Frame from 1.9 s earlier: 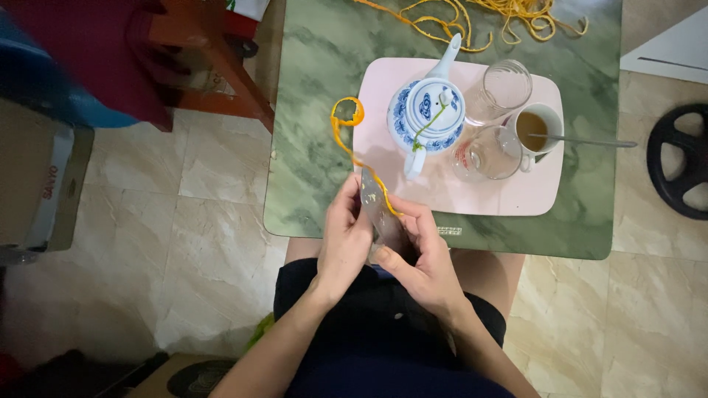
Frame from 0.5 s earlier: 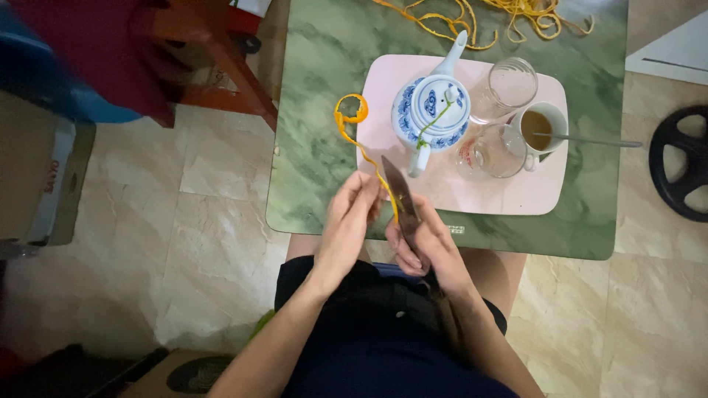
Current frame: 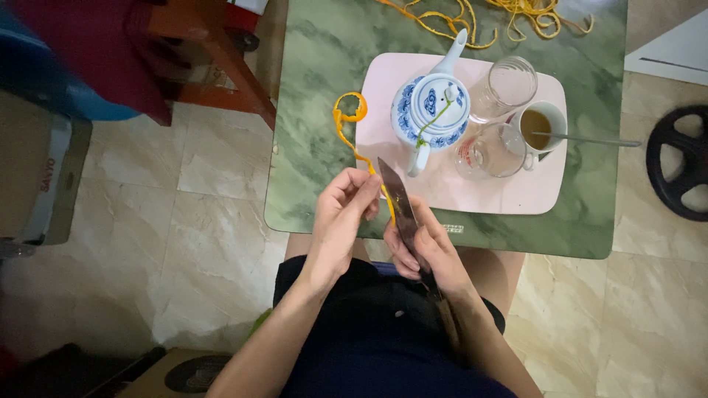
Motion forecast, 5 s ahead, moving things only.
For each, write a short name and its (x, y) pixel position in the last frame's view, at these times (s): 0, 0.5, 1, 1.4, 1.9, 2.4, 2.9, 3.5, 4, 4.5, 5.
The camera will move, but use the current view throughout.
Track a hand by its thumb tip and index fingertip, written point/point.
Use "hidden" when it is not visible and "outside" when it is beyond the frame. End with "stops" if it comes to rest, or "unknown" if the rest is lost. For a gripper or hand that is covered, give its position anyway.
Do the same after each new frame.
left hand: (375, 179)/(379, 187) (375, 177)/(375, 190) (382, 194)/(381, 179) (381, 196)/(387, 178) (383, 196)/(388, 184) (386, 197)/(389, 184) (390, 194)/(386, 175) (388, 202)/(390, 193) (383, 196)/(385, 194) (379, 190)/(385, 192) (383, 193)/(389, 196)
right hand: (424, 228)/(393, 198) (412, 237)/(393, 191) (391, 243)/(395, 189) (391, 246)/(392, 187) (396, 246)/(397, 187) (395, 242)/(399, 189) (399, 239)/(400, 188) (386, 244)/(399, 191) (388, 247)/(400, 189) (392, 251)/(397, 188) (393, 252)/(398, 190)

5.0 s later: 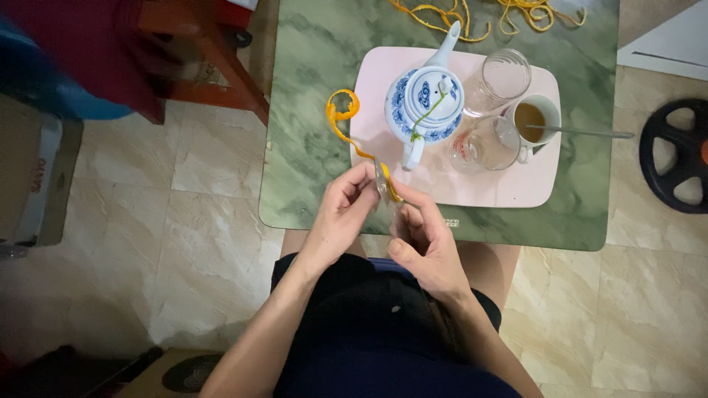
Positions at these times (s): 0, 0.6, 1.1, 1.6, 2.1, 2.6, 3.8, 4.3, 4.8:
left hand: (377, 188)/(384, 191) (371, 178)/(380, 169) (374, 181)/(385, 176) (373, 181)/(383, 172) (378, 182)/(391, 178) (382, 185)/(389, 190) (384, 185)/(396, 177) (383, 183)/(396, 173) (385, 183)/(399, 179)

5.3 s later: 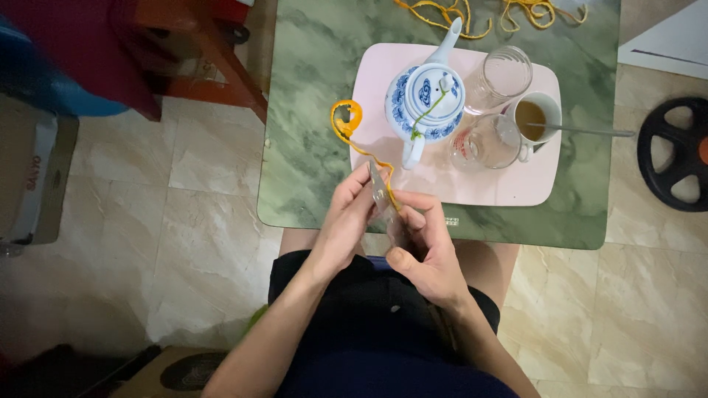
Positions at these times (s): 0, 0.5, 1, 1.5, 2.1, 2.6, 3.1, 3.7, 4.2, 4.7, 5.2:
large kitchen knife: (395, 227) (398, 224) (403, 223) (399, 224) (400, 223) (405, 222) (414, 220) (407, 218) stops
left hand: (381, 176)/(391, 181) (380, 179)/(397, 172) (381, 179)/(392, 181) (380, 181)/(385, 173) (379, 185)/(387, 178) (390, 193)/(397, 177) (386, 181)/(393, 169) (389, 181)/(392, 178) (383, 180)/(390, 170) (387, 182)/(394, 173) (391, 189)/(395, 172)
right hand: (385, 254)/(397, 196) (388, 252)/(398, 193) (395, 243)/(405, 193) (386, 251)/(400, 188) (391, 248)/(400, 191) (395, 246)/(406, 184) (424, 238)/(406, 184) (398, 240)/(406, 187) (400, 246)/(406, 180) (399, 239)/(409, 183) (395, 237)/(406, 183)

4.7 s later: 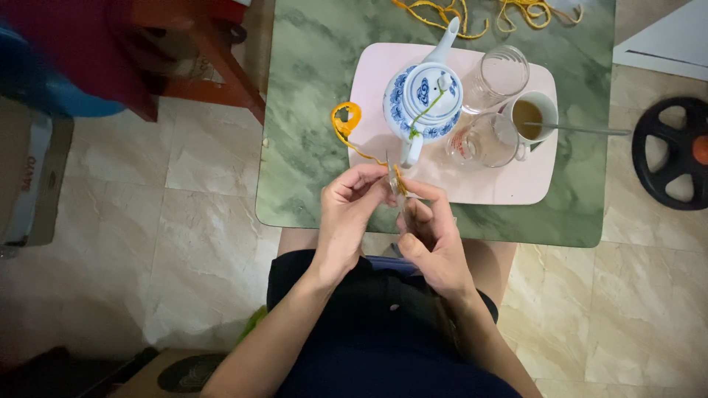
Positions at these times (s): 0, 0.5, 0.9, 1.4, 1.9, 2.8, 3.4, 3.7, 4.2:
large kitchen knife: (405, 216) (404, 214) (406, 215) (417, 217) (414, 215) (418, 216) (419, 214) (416, 212) (413, 209)
right hand: (398, 239)/(407, 184) (393, 237)/(404, 184) (396, 239)/(407, 177) (431, 238)/(412, 174) (426, 234)/(403, 181) (444, 228)/(400, 183) (438, 225)/(404, 184) (427, 221)/(405, 186) (425, 216)/(404, 185)

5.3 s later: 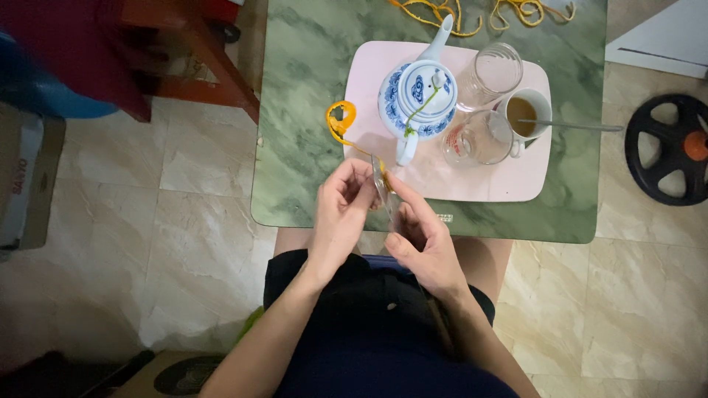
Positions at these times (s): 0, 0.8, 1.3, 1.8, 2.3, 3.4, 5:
large kitchen knife: (394, 217) (405, 214) (406, 213) (414, 209) (427, 208) (470, 203) hidden
curled orange peel strip: (344, 142) (344, 141) (345, 141) (347, 140) (352, 142) (341, 127) (392, 119)
left hand: (374, 178)/(378, 181) (386, 180)/(384, 189) (388, 183)/(387, 188) (385, 184)/(383, 188) (368, 176)/(371, 180) (330, 142)/(326, 146) (409, 137)/(403, 130)
right hand: (385, 241)/(392, 180) (416, 226)/(399, 182) (416, 219)/(403, 189) (439, 202)/(399, 195) (455, 192)/(390, 181) (500, 194)/(432, 173) unknown

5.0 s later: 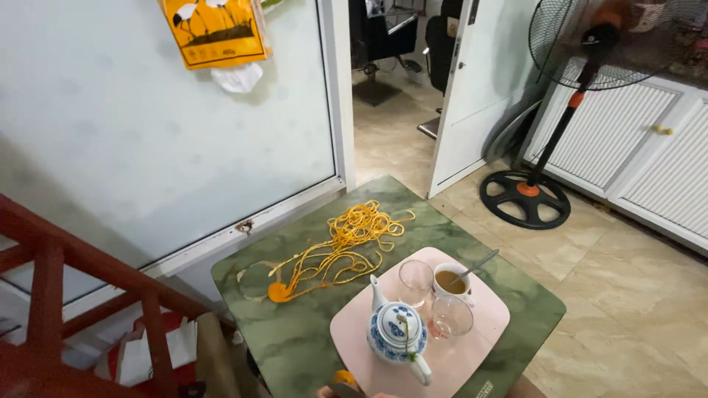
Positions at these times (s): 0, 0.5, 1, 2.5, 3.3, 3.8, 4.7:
curled orange peel strip: (345, 379) (324, 383) outside outside outside outside outside
left hand: (367, 383)/(359, 381) outside/(316, 388) outside outside outside outside outside

